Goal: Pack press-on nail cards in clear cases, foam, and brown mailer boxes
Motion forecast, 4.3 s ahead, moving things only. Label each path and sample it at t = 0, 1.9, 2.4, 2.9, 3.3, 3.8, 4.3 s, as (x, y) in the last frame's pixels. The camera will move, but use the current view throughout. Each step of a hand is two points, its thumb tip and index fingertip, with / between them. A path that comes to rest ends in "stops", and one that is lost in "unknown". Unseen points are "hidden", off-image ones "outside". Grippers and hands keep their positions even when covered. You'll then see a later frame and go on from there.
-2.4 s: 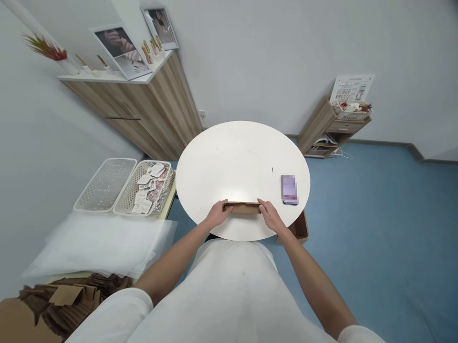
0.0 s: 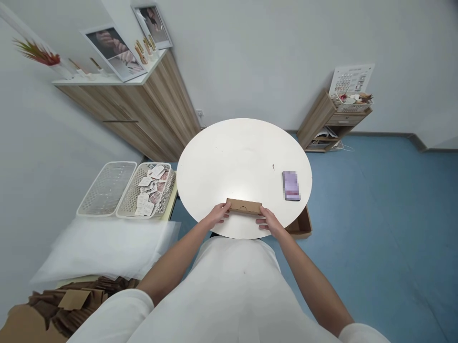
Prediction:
brown cardboard mailer box: (244, 207) (267, 217) (299, 227) (295, 221) (295, 221) hidden hidden
left hand: (229, 204)/(230, 208) (273, 218)/(267, 203) (318, 223)/(312, 213) (310, 227)/(301, 217) (255, 219)/(251, 213) (171, 234)/(170, 229) (132, 234)/(131, 228)
right hand: (262, 208)/(258, 210) (295, 222)/(295, 213) unknown

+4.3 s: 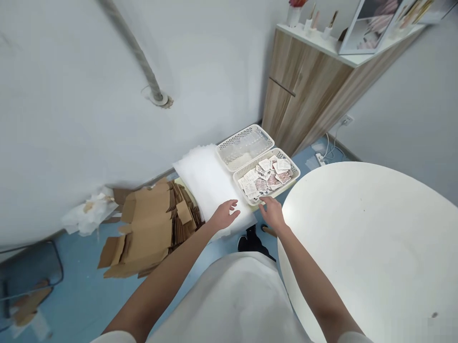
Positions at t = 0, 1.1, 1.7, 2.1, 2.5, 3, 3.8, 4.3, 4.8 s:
card of dark press-on nails: hidden (253, 180) (269, 216) (302, 256) (360, 309) (380, 329) (357, 287) (315, 249) (297, 224)
left hand: (239, 212)/(239, 202) (252, 178)/(252, 174) (262, 228)/(263, 216) (295, 261)/(294, 262) (359, 311)/(348, 308) (385, 323)/(374, 301) (354, 283)/(352, 268) (310, 243)/(312, 235) (291, 229)/(296, 215)
right hand: (261, 205)/(259, 199) (257, 184)/(256, 179) (270, 225)/(272, 224) (291, 273)/(294, 261) outside/(400, 336) outside/(403, 342) (377, 302)/(370, 288) (313, 263)/(329, 249) (297, 235)/(305, 224)

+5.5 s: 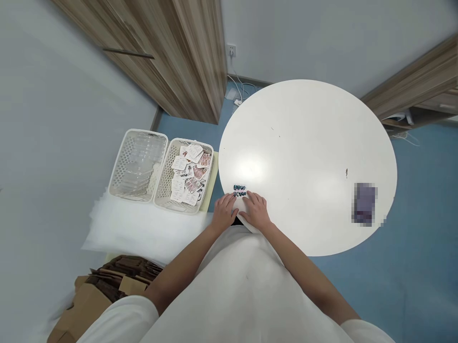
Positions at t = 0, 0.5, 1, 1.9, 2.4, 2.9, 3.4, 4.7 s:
left hand: (238, 209)/(238, 198) (232, 198)/(232, 186) (232, 197)/(230, 182) (236, 209)/(231, 195) (239, 240)/(233, 225) (223, 256)/(220, 243) (189, 279)/(186, 261) (156, 205)/(153, 196)
right hand: (241, 211)/(243, 199) (234, 201)/(237, 187) (234, 200)/(237, 185) (248, 217)/(247, 200) (263, 243)/(257, 228) (252, 247)/(242, 236) (213, 265)/(207, 255) (161, 189)/(156, 182)

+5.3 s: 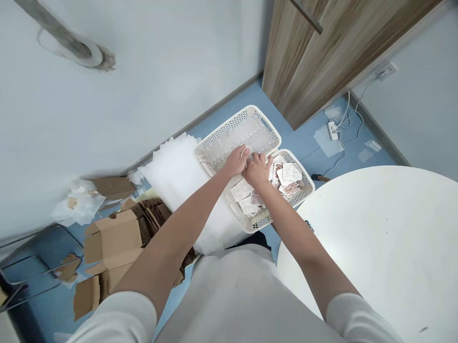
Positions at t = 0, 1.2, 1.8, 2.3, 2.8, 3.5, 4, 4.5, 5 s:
clear hinged plastic case: hidden (247, 289) outside outside outside outside outside outside outside
left hand: (249, 149)/(248, 146) (237, 288)/(239, 262) outside/(333, 319) outside outside outside outside outside outside
right hand: (244, 164)/(246, 163) (253, 310)/(258, 296) outside outside outside outside outside outside outside

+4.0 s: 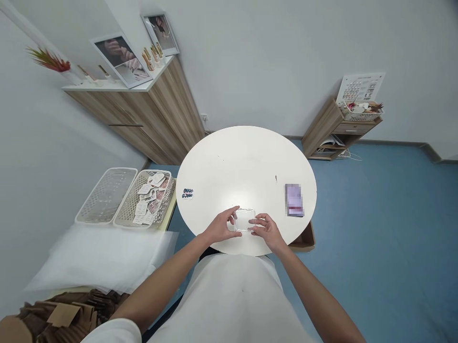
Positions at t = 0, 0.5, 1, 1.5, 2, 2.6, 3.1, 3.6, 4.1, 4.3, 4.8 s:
clear hinged plastic case: (245, 220) (247, 220) (249, 222) (251, 218) (249, 215) (240, 217) (241, 217) (240, 206) stops
left hand: (241, 236)/(241, 208) (244, 236)/(241, 206) (247, 235)/(245, 211) (245, 229)/(241, 207) (240, 231)/(240, 223) (235, 229)/(233, 222) (234, 232)/(233, 225) (236, 224)/(234, 214) (236, 224)/(233, 212) (236, 227)/(233, 213) (210, 228)/(212, 224)
right hand: (255, 227)/(257, 220) (252, 235)/(251, 215) (253, 235)/(254, 218) (256, 231)/(256, 214) (257, 208)/(253, 212) (247, 230)/(250, 222) (245, 234)/(249, 225) unknown

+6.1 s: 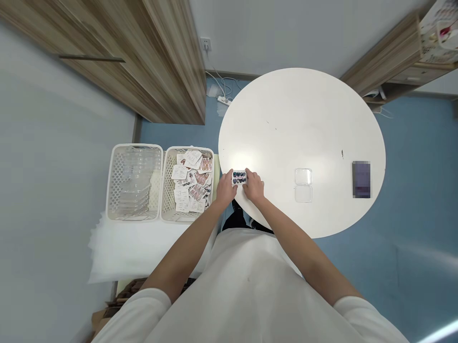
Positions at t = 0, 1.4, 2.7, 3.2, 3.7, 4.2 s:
card of dark press-on nails: (239, 177) (303, 193) (303, 203) (307, 226) (313, 246) (313, 255)
clear hinged plastic case: (303, 186) (303, 186) (302, 194) (307, 215) (314, 232) (312, 245)
left hand: (236, 186)/(234, 170) (297, 201)/(296, 185) (297, 199)/(291, 201) (300, 224)/(292, 217) (306, 244)/(301, 230) (301, 248)/(298, 235)
right hand: (246, 186)/(246, 170) (307, 201)/(307, 185) (310, 206)/(306, 194) (321, 229)/(316, 212) (329, 238)/(321, 219) (343, 244)/(322, 232)

